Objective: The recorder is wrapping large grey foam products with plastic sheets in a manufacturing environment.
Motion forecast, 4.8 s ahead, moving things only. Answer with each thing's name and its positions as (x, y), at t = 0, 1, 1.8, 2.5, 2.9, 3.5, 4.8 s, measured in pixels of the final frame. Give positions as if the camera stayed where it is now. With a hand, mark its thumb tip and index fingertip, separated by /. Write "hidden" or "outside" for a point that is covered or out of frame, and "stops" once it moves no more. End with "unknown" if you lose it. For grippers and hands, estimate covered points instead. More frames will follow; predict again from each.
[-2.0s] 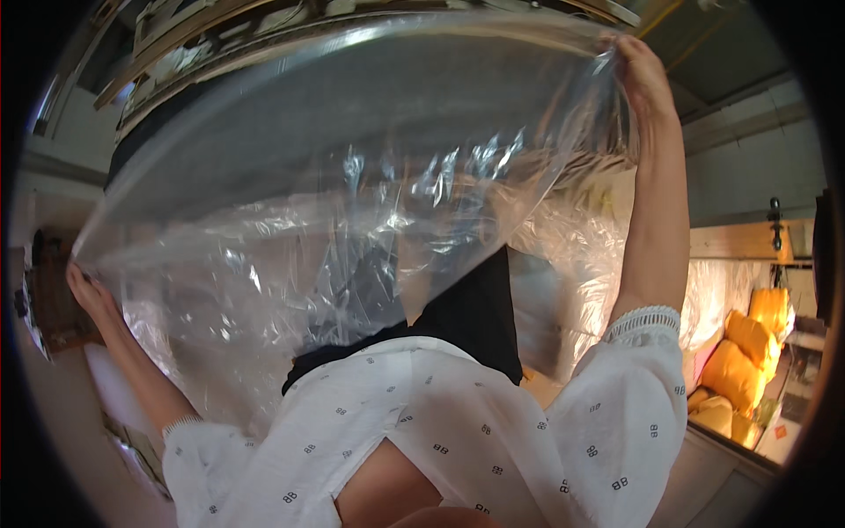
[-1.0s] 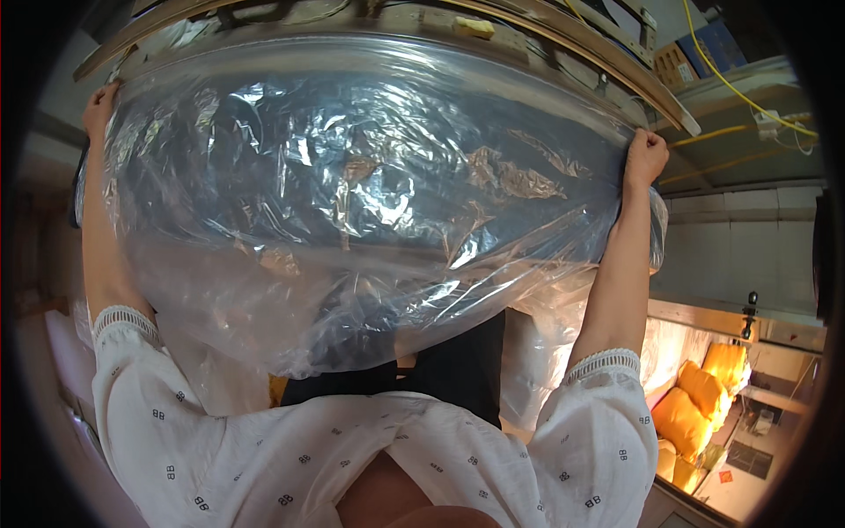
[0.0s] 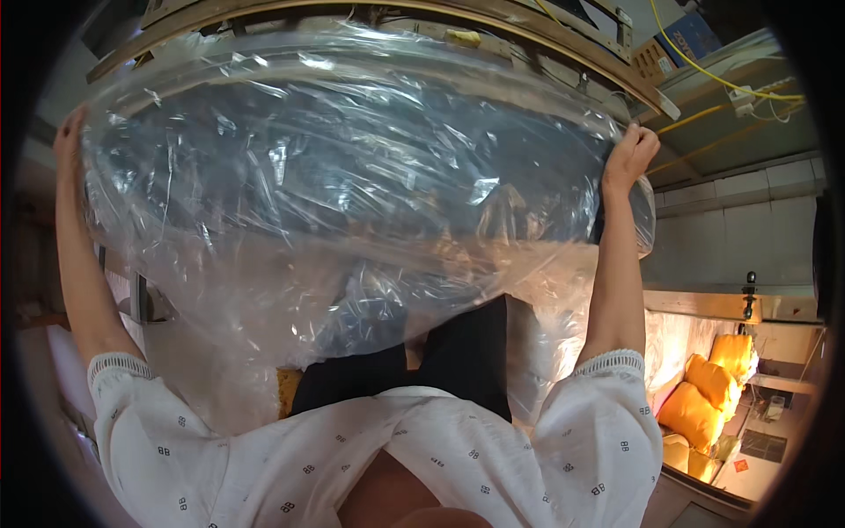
large clear plastic bag: (359, 205) (440, 268) (482, 278) (521, 280) (532, 278) (535, 244) (390, 244)
left hand: (78, 113)/(81, 111) (387, 105)/(392, 83) (563, 180)/(543, 193) (566, 193)/(550, 191) (618, 208)/(620, 192) (532, 120)/(527, 111) (111, 153)/(107, 162)
right hand: (630, 128)/(632, 136) (569, 198)/(561, 167) (601, 223)/(591, 187) (589, 234)/(583, 214) (587, 231)/(588, 205) (602, 246)/(606, 247) (653, 181)/(644, 183)

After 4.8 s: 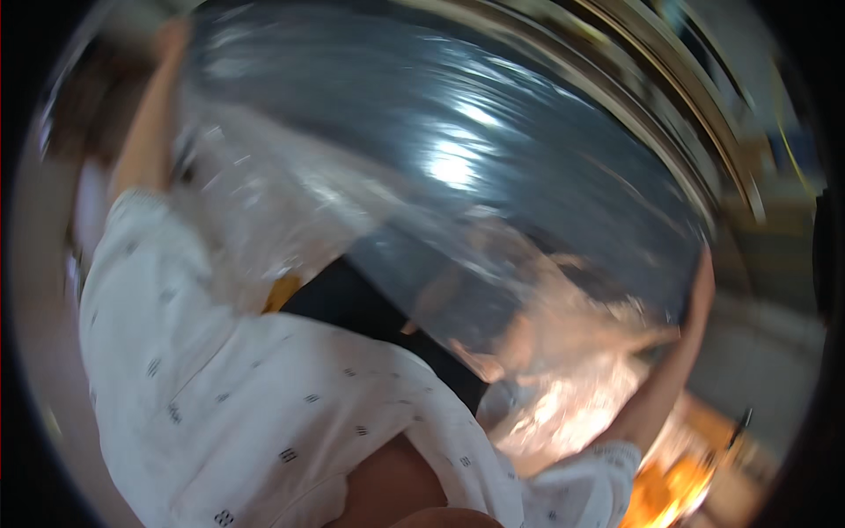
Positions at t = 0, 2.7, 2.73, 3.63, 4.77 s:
large clear plastic bag: (429, 198) (445, 230) (447, 229) (440, 251) (396, 156)
left hand: (179, 29)/(172, 37) (159, 30)/(156, 28) (160, 30)/(157, 27) (79, 118)/(83, 111) outside
right hand: (706, 248)/(696, 246) (671, 274)/(706, 274) (675, 269)/(708, 268) (656, 247)/(659, 245) (710, 189)/(710, 197)

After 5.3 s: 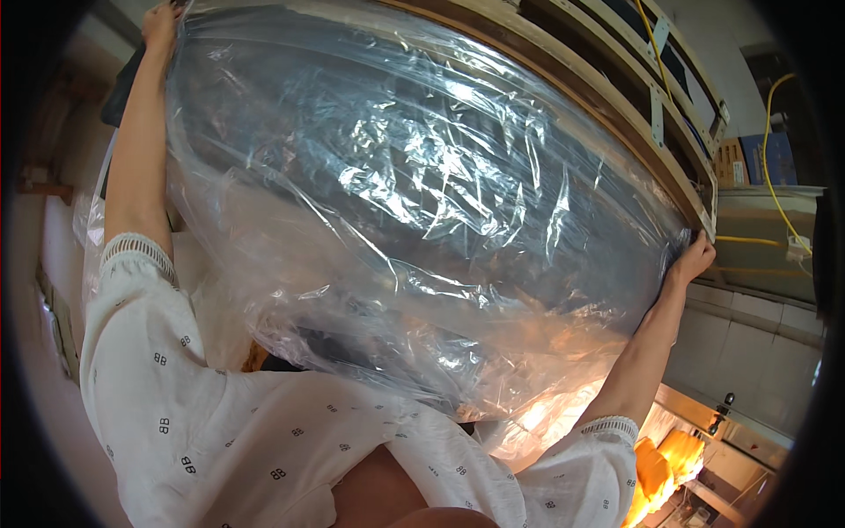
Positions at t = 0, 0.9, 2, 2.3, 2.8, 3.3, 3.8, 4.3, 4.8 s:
large clear plastic bag: (416, 211) (459, 293) (458, 309) (481, 310) (519, 303) (477, 303) (440, 326) (406, 254) (420, 213)
left hand: (164, 5)/(171, 5) (251, 16)/(259, 2) (368, 49)/(355, 51) (371, 48)/(360, 51) (377, 65)/(369, 66) (174, 167)/(174, 165) (169, 282)/(166, 277) (153, 58)/(163, 52) outside
right hand: (703, 230)/(698, 239) (545, 399)/(565, 397) (527, 371)/(551, 369) (563, 381)/(574, 381) (685, 311)/(683, 309) (642, 224)/(643, 227) (608, 204)/(619, 206) (693, 191)/(690, 192) (653, 176)/(655, 182)

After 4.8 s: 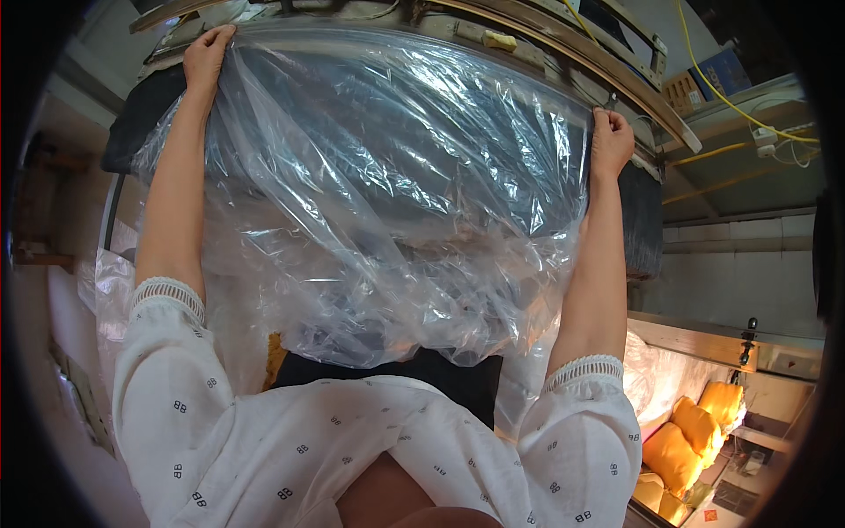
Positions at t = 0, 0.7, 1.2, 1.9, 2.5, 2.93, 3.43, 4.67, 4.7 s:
large clear plastic bag: (389, 198) (402, 200) (389, 209) (406, 345) (378, 345) (359, 451) (544, 276) (409, 232) (401, 231)
left hand: (229, 29)/(228, 28) (219, 27)/(217, 38) (140, 100)/(141, 103) (564, 311)/(568, 301) (458, 390)/(475, 397) unknown
right hand: (596, 111)/(602, 118) (636, 120)/(634, 134) (603, 172)/(594, 175) (572, 333)/(551, 323) (562, 280)/(538, 268) (591, 272)/(583, 273) (725, 270)/(752, 261) (672, 174)/(677, 174) (661, 161)/(669, 158)

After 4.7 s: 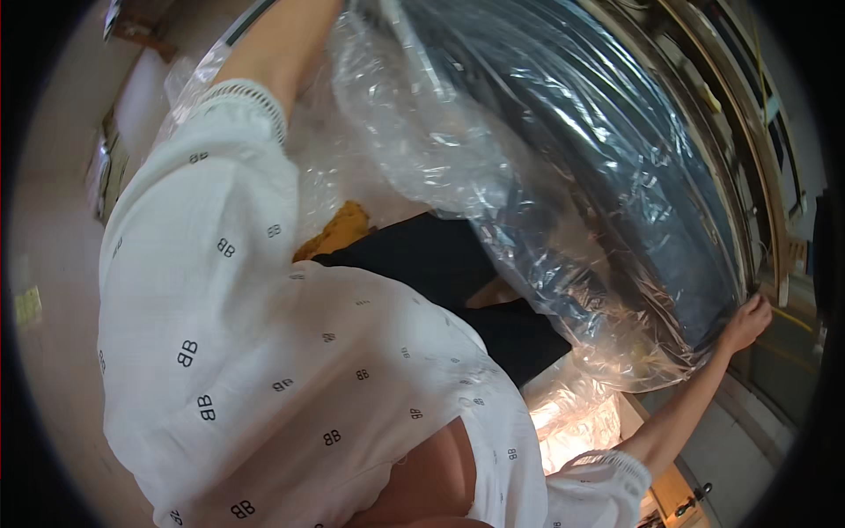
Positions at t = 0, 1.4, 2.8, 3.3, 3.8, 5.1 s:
large clear plastic bag: (548, 185) (533, 146) (617, 224) (596, 203) (567, 205) (542, 95)
right hand: (758, 292)/(763, 295) (540, 206)/(559, 197) (754, 389)/(755, 400) (732, 346)/(744, 352) (698, 316)/(712, 305) (755, 288)/(753, 291)

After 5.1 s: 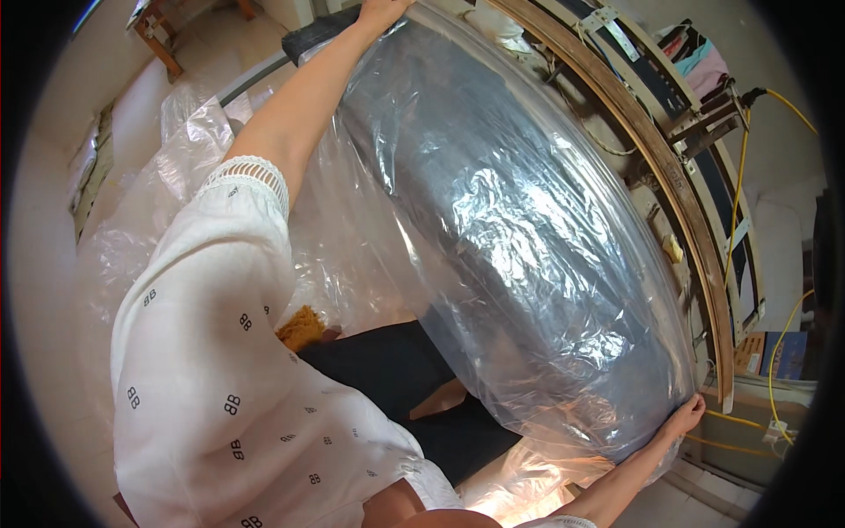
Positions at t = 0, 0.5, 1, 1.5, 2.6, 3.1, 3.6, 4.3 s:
large clear plastic bag: (502, 244) (495, 235) (525, 262) (543, 336) (545, 380) (587, 313) (542, 297) (546, 295)
left hand: outside/(406, 2) outside outside (429, 50)/(437, 46) (271, 211)/(283, 204) (390, 8)/(398, 5) (467, 38)/(462, 33) (476, 37)/(459, 35)
right hand: (698, 394)/(697, 396) (702, 400)/(698, 410) (700, 402)/(702, 403) (646, 430)/(662, 425) (662, 397)/(668, 393) (720, 387)/(719, 391) (687, 376)/(687, 375) (692, 375)/(695, 388)

